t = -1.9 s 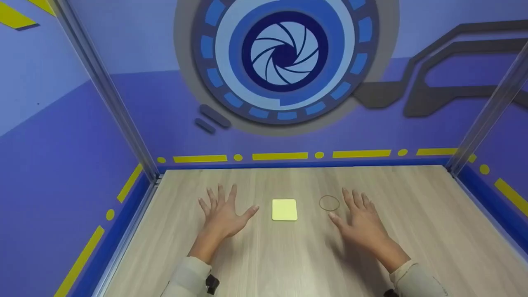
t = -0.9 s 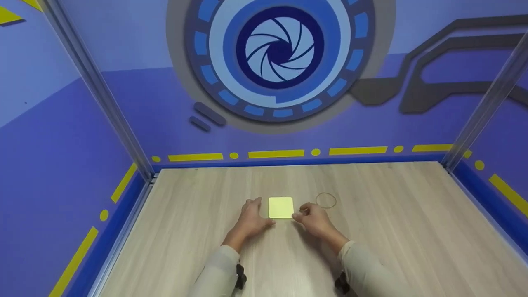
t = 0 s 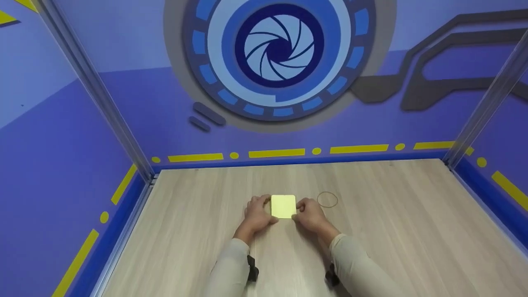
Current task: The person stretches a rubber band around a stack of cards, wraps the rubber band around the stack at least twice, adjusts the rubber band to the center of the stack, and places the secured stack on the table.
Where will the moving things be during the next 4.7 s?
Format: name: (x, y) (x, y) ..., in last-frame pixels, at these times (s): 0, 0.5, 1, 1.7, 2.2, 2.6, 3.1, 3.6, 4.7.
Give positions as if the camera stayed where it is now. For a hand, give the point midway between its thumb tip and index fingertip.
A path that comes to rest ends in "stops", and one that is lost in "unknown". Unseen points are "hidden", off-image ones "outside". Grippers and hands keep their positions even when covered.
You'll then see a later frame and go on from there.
right hand: (299, 215) (298, 215) (297, 211) (298, 209) (297, 203) (300, 202) (303, 204) (298, 205) (304, 203)

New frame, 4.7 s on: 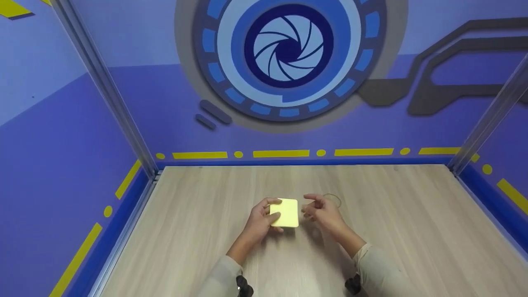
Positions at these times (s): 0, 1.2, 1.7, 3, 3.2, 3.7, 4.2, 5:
stack of yellow cards: (284, 213) (280, 213) (279, 212) (280, 210) (282, 210) (289, 211) (285, 200) (271, 191)
brown rubber band: (332, 201) (329, 201) (329, 208) (322, 202) (318, 206) (305, 205) (291, 197) (280, 183)
left hand: (283, 211) (279, 211) (277, 210) (276, 204) (279, 204) (287, 206) (278, 197) (264, 192)
right hand: (308, 204) (343, 202) (337, 205) (319, 204) (314, 207) (302, 206) (291, 209) (296, 199)

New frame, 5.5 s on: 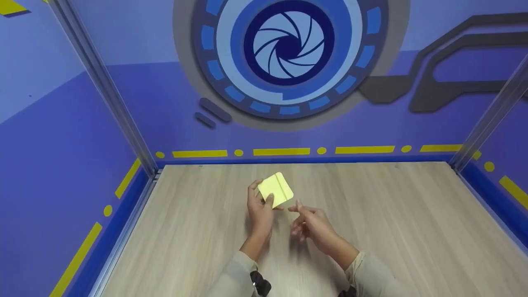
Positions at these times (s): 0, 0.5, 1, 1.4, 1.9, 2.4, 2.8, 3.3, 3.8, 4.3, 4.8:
stack of yellow cards: (276, 190) (291, 208) (291, 208) (288, 200) (290, 202) (292, 204) (294, 206) stops
brown rubber band: (281, 186) (300, 209) (299, 211) (295, 197) (298, 201) (300, 203) (302, 206) stops
left hand: (270, 191) (290, 201) (289, 201) (282, 196) (286, 198) (288, 199) (289, 201) stops
right hand: (296, 208) (298, 205) (296, 204) (299, 206) (316, 202) (308, 201) (308, 197) (306, 195) (305, 199) stops

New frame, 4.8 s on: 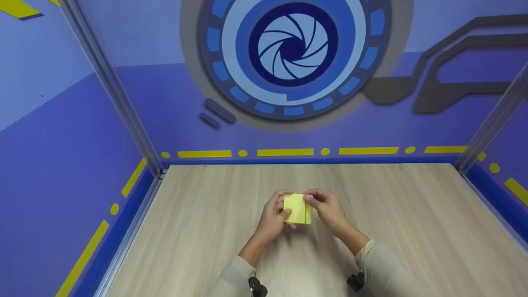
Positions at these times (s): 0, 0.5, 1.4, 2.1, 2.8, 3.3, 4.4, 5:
right hand: (307, 199) (310, 204) (308, 219) (306, 221) (306, 222) (309, 211) (307, 201) (306, 202)

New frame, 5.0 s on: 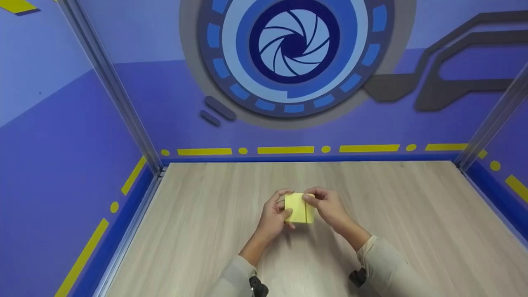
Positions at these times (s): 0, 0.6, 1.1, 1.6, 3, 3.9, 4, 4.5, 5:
right hand: (306, 199) (308, 197) (309, 207) (308, 215) (303, 215) (312, 199) stops

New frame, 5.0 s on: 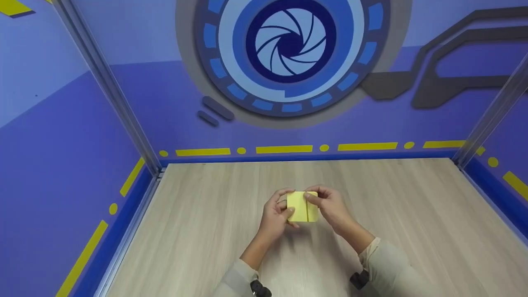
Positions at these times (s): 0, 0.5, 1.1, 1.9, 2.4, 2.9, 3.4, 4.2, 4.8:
right hand: (308, 197) (303, 198) (308, 205) (306, 219) (303, 217) (304, 216) (310, 209) (309, 200) (308, 198)

